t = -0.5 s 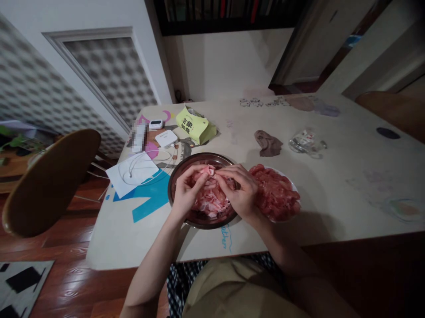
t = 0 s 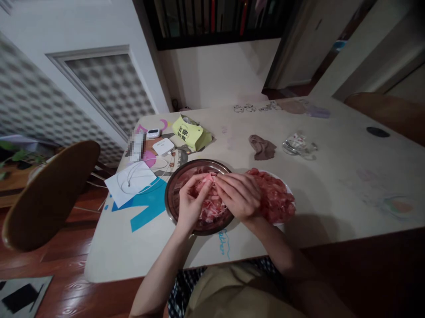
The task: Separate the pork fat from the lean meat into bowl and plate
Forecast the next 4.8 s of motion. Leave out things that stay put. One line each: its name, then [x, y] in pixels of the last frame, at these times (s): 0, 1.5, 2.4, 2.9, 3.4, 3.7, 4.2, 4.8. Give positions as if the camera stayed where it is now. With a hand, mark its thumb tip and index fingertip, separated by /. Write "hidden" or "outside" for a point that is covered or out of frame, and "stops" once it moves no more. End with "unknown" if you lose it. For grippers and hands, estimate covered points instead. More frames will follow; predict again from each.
thin raw pork slice: [209, 179] [291, 192] [286, 198] [286, 193] [286, 197] stops
left hand: [213, 182]/[211, 177] [286, 196]/[291, 182] [278, 198]/[288, 195] [279, 199]/[284, 188] [272, 199]/[280, 188] [270, 197]/[276, 189] [270, 198]/[277, 195] [274, 200]/[282, 192]
right hand: [218, 184]/[213, 179] [300, 197]/[298, 197] [295, 205]/[289, 201] [296, 196]/[291, 198] [288, 200]/[283, 200] [287, 198]/[284, 203] [292, 194]/[290, 199] [285, 200]/[290, 196]

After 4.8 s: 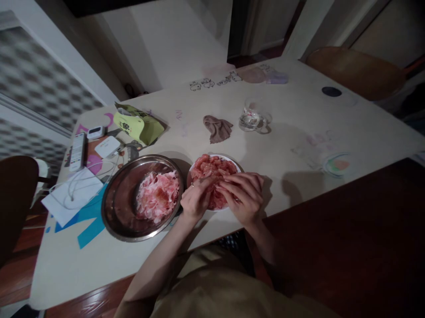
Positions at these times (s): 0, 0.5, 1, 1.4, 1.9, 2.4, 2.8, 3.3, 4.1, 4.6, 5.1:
thin raw pork slice: [218, 182] [220, 182] [221, 182] [215, 178] [224, 174] [221, 179] [218, 185] [220, 187] [222, 177] [221, 176] [219, 179]
left hand: [211, 187]/[215, 179] [209, 188]/[215, 185] [210, 188]/[215, 188] [208, 185]/[211, 184] [217, 185]/[223, 177] [215, 186]/[221, 178] [216, 188]/[218, 181] [217, 191]/[218, 182] [216, 186]/[221, 180] stops
right hand: [220, 185]/[220, 182] [225, 183]/[223, 186] [234, 178]/[230, 180] [241, 173]/[237, 174] [232, 174]/[231, 173] [226, 183]/[222, 179] [226, 190]/[218, 185] [228, 193]/[217, 190] [236, 181]/[235, 177] [230, 179]/[235, 174] [225, 183]/[229, 178]

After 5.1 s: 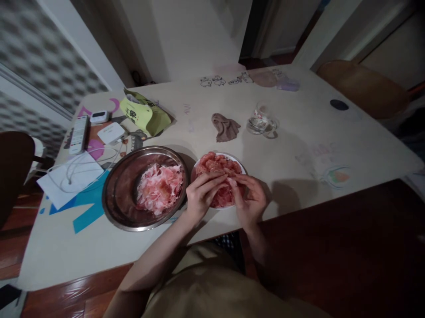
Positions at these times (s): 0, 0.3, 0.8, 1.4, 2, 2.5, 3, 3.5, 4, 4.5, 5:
thin raw pork slice: [226, 178] [226, 180] [226, 185] [229, 187] [227, 186] [225, 177] [226, 175] [221, 178] [223, 172] hidden hidden
pale strip of pork fat: hidden hidden hidden hidden hidden [237, 178] [237, 176] [230, 179] [241, 173] [250, 171] [251, 171]
left hand: [223, 185]/[228, 178] [222, 186]/[227, 180] [222, 189]/[228, 184] [227, 193]/[230, 187] [224, 191]/[229, 185] [223, 187]/[227, 181] [223, 186]/[228, 178] [222, 183]/[225, 177] [220, 178]/[227, 170] [222, 174]/[231, 161] [222, 169]/[230, 166]
right hand: [232, 182]/[236, 178] [233, 183]/[233, 181] [234, 189]/[227, 188] [238, 191]/[233, 187] [235, 189]/[230, 186] [246, 181]/[241, 176] [241, 179]/[240, 174] [234, 182]/[233, 176] [245, 177]/[243, 172] [252, 174]/[251, 169] [256, 175]/[253, 170]

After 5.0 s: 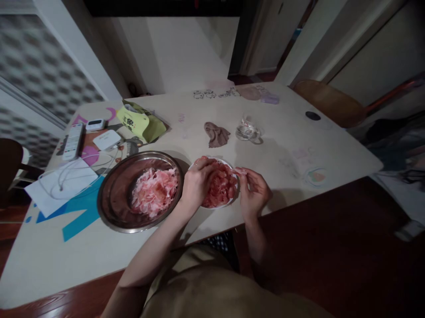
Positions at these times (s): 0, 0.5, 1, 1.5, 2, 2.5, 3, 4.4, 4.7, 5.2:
pale strip of pork fat: [239, 171] [227, 173] [166, 176] [163, 175] hidden hidden hidden hidden hidden hidden
small red pork piece: hidden hidden hidden hidden hidden hidden [225, 177] [221, 186] [224, 186] [220, 184]
left hand: [214, 171]/[221, 167] [206, 173]/[203, 155] [157, 162]/[150, 146] [160, 169]/[147, 145] [217, 187]/[202, 151] [220, 180]/[227, 172] [219, 186]/[221, 175] [219, 192]/[220, 177] stops
right hand: [243, 174]/[241, 171] [231, 176]/[229, 171] [175, 178]/[166, 174] [170, 182]/[158, 174] [212, 185]/[204, 180] [235, 179]/[232, 171] [231, 178]/[229, 170] [225, 188]/[223, 188] [229, 188]/[225, 187] [226, 186]/[222, 184]

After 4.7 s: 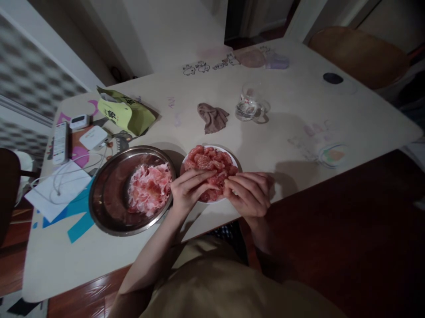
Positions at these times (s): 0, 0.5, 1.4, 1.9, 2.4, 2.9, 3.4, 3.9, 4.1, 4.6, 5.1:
small red pork piece: [220, 181] [216, 178] [219, 173] [217, 171] [215, 170] [217, 175] [216, 173] [220, 177] [221, 178] [219, 177] [222, 176]
left hand: [216, 186]/[216, 174] [218, 186]/[215, 171] [217, 182]/[214, 169] [212, 178]/[214, 167] [210, 180]/[215, 166] [209, 183]/[217, 172] [210, 180]/[215, 170] [210, 189]/[220, 180] [210, 188]/[219, 180] [215, 185]/[218, 176] [214, 185]/[217, 181]
right hand: [226, 182]/[221, 182] [223, 180]/[216, 179] [229, 173]/[227, 175] [222, 172]/[219, 173] [219, 175]/[216, 176] [220, 175]/[219, 178] [219, 179]/[215, 179] [223, 181]/[222, 182] [224, 179]/[222, 181] [222, 177]/[221, 181] [230, 172]/[230, 175]

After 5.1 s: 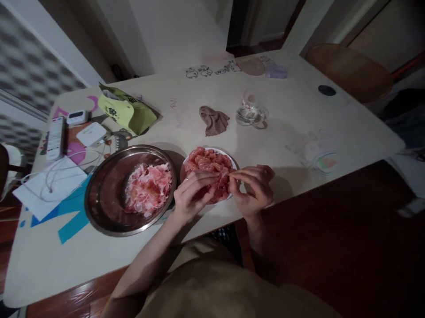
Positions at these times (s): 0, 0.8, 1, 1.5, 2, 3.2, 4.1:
left hand: [215, 187]/[218, 183] [212, 182]/[219, 177] [211, 185]/[221, 175] [219, 184]/[224, 176] [203, 181]/[206, 180] [170, 188]/[175, 183] [194, 189]/[204, 173]
right hand: [231, 175]/[231, 177] [232, 171]/[230, 171] [234, 169]/[232, 170] [224, 172]/[223, 172] [228, 168]/[227, 169] [186, 184]/[176, 182] [235, 169]/[231, 168]

